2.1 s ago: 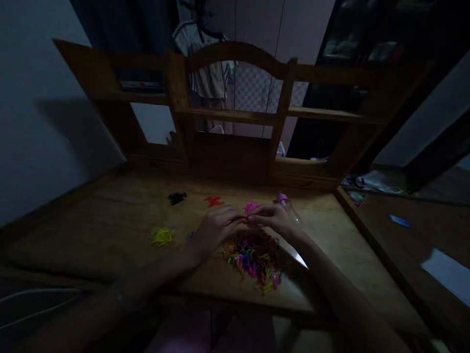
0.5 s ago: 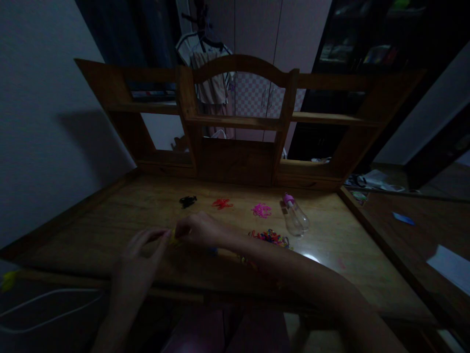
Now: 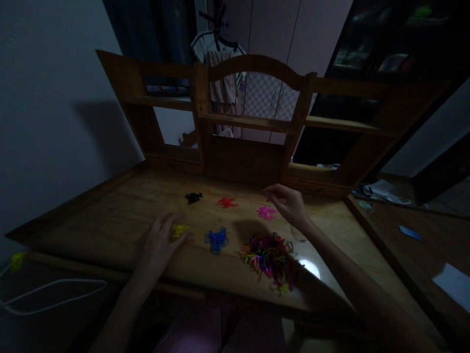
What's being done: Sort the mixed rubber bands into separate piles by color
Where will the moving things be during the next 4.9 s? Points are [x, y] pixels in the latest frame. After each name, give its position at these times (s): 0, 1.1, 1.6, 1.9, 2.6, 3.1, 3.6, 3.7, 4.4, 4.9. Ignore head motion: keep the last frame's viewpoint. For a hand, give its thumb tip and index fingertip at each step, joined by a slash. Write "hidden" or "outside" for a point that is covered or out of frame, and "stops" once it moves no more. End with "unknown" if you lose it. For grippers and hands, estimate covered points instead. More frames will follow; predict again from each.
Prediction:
black rubber band: hidden hidden hidden [262, 241] [261, 239] [178, 226] [187, 200] [192, 196] hidden hidden
left hand: [188, 229]/[180, 214] [262, 247]/[266, 251] [260, 247]/[262, 248] [261, 240]/[263, 240] [260, 240]/[262, 237] [178, 229]/[176, 226] [185, 204]/[183, 203] [191, 197]/[189, 198] [266, 262]/[271, 261] [260, 255]/[264, 255]
right hand: [270, 195]/[264, 193] [284, 208]/[276, 206] [282, 210]/[275, 207] [281, 210]/[274, 207] [281, 211]/[274, 208] [280, 212]/[273, 209] [279, 211]/[274, 209] [280, 211]/[274, 209] [280, 243]/[276, 240] [287, 262]/[279, 259]

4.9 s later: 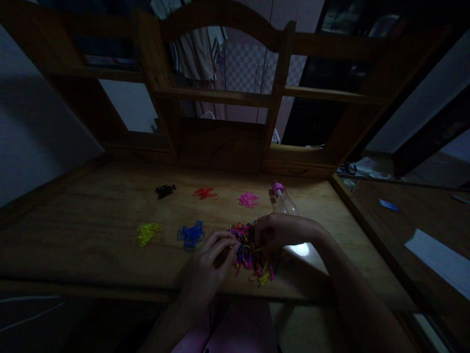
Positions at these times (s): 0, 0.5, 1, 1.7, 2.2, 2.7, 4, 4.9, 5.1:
yellow rubber band: hidden [257, 245] [251, 237] [249, 226] [243, 222] [238, 221] [147, 231] hidden hidden
left hand: [236, 248]/[241, 248] [235, 247]/[240, 246] [249, 243]/[248, 230] [236, 235]/[236, 228] unknown
right hand: [267, 251]/[258, 250] [261, 245]/[257, 244] [256, 237]/[255, 237] [256, 226]/[254, 226] [249, 221]/[248, 222] [243, 219]/[243, 220] [249, 203]/[246, 212] [259, 196]/[258, 206] [260, 195]/[258, 206]

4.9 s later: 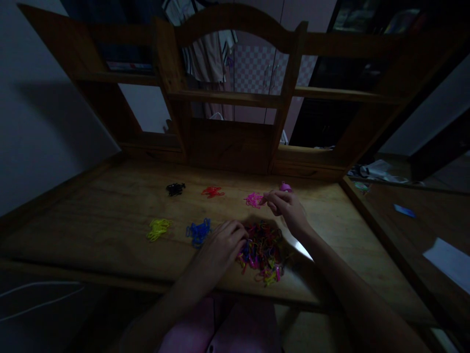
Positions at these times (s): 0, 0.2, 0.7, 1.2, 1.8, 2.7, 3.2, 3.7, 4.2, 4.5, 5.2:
black rubber band: hidden hidden hidden [266, 265] [269, 285] [184, 190] hidden hidden hidden hidden hidden
left hand: [246, 240]/[250, 241] [245, 238]/[249, 241] [241, 232]/[243, 232] [265, 270]/[263, 268] [267, 286]/[275, 289] [191, 193]/[190, 190] [236, 243]/[241, 237] [237, 228]/[245, 222] [241, 228]/[246, 224] [237, 225]/[245, 224] [234, 224]/[239, 227]
right hand: [267, 196]/[266, 206] [267, 195]/[265, 206] [268, 195]/[266, 206] [267, 195]/[265, 206] [267, 194]/[262, 205] [274, 188]/[268, 200] [259, 225]/[253, 222] [256, 225]/[254, 226] [256, 223]/[258, 224] [257, 220]/[253, 217] [252, 222]/[248, 223]

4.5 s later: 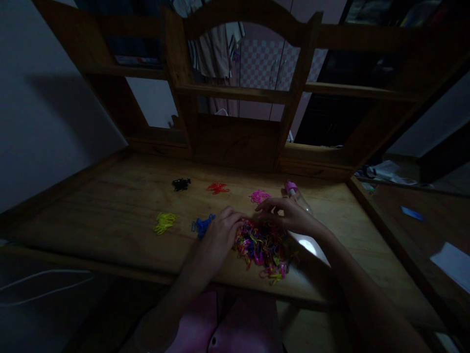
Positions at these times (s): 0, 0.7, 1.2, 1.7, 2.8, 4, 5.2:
pink rubber band: hidden hidden hidden [250, 217] [247, 195] hidden hidden
left hand: [242, 222]/[250, 221] [240, 221]/[244, 224] [251, 227]/[251, 224] [249, 218]/[250, 220] [243, 184]/[255, 186] [271, 221]/[274, 224] [288, 221]/[285, 221]
right hand: [263, 217]/[259, 214] [257, 220]/[254, 220] [265, 210]/[263, 210] [268, 200]/[266, 202] [286, 183]/[273, 190] [290, 181]/[281, 191] [294, 179]/[284, 191]

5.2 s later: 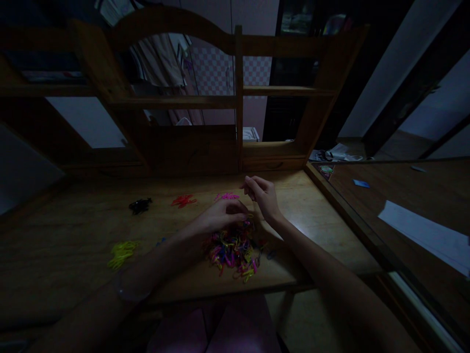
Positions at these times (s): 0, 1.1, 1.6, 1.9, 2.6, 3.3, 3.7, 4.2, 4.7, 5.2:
yellow rubber band: [248, 218] [232, 210] [230, 207] [222, 202] hidden hidden hidden hidden hidden hidden
left hand: [250, 217]/[250, 217] [229, 213]/[234, 210] [228, 208]/[228, 206] [222, 204]/[218, 202] unknown
right hand: [248, 177]/[243, 189] [248, 177]/[243, 190] [243, 181]/[239, 192] [227, 202]/[226, 209] [232, 195]/[231, 205] [235, 192]/[234, 202] [235, 192]/[233, 202] [219, 215]/[219, 215] [215, 227]/[215, 224] [214, 226]/[213, 225]

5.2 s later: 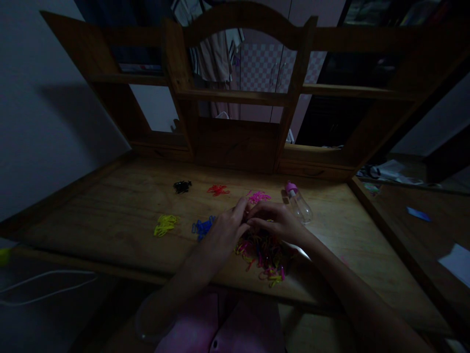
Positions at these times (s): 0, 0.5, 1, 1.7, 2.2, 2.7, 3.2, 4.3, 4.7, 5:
tangle of blue and pink rubber bands: [250, 219] [251, 216] [254, 213] [256, 209] [254, 210] [261, 201] [251, 209] [252, 209] [260, 199] [260, 199]
pink and black rubber bands: hidden hidden hidden hidden hidden [246, 217] [244, 211] [243, 211] [242, 211] [193, 183]
left hand: [250, 225]/[253, 216] [252, 222]/[258, 207] [258, 218]/[253, 205] [255, 220]/[253, 208] [253, 221]/[250, 210] [247, 217]/[247, 213] [246, 212]/[241, 209] [247, 213]/[240, 211] [244, 213]/[240, 212] [198, 187]/[194, 186]
right hand: [251, 222]/[249, 221] [253, 215]/[252, 216] [258, 208]/[256, 209] [260, 207]/[260, 206] [259, 209]/[259, 207] [263, 203]/[265, 202] [255, 212]/[256, 209] [257, 211]/[258, 209] [262, 202]/[265, 200] [263, 201]/[266, 199]

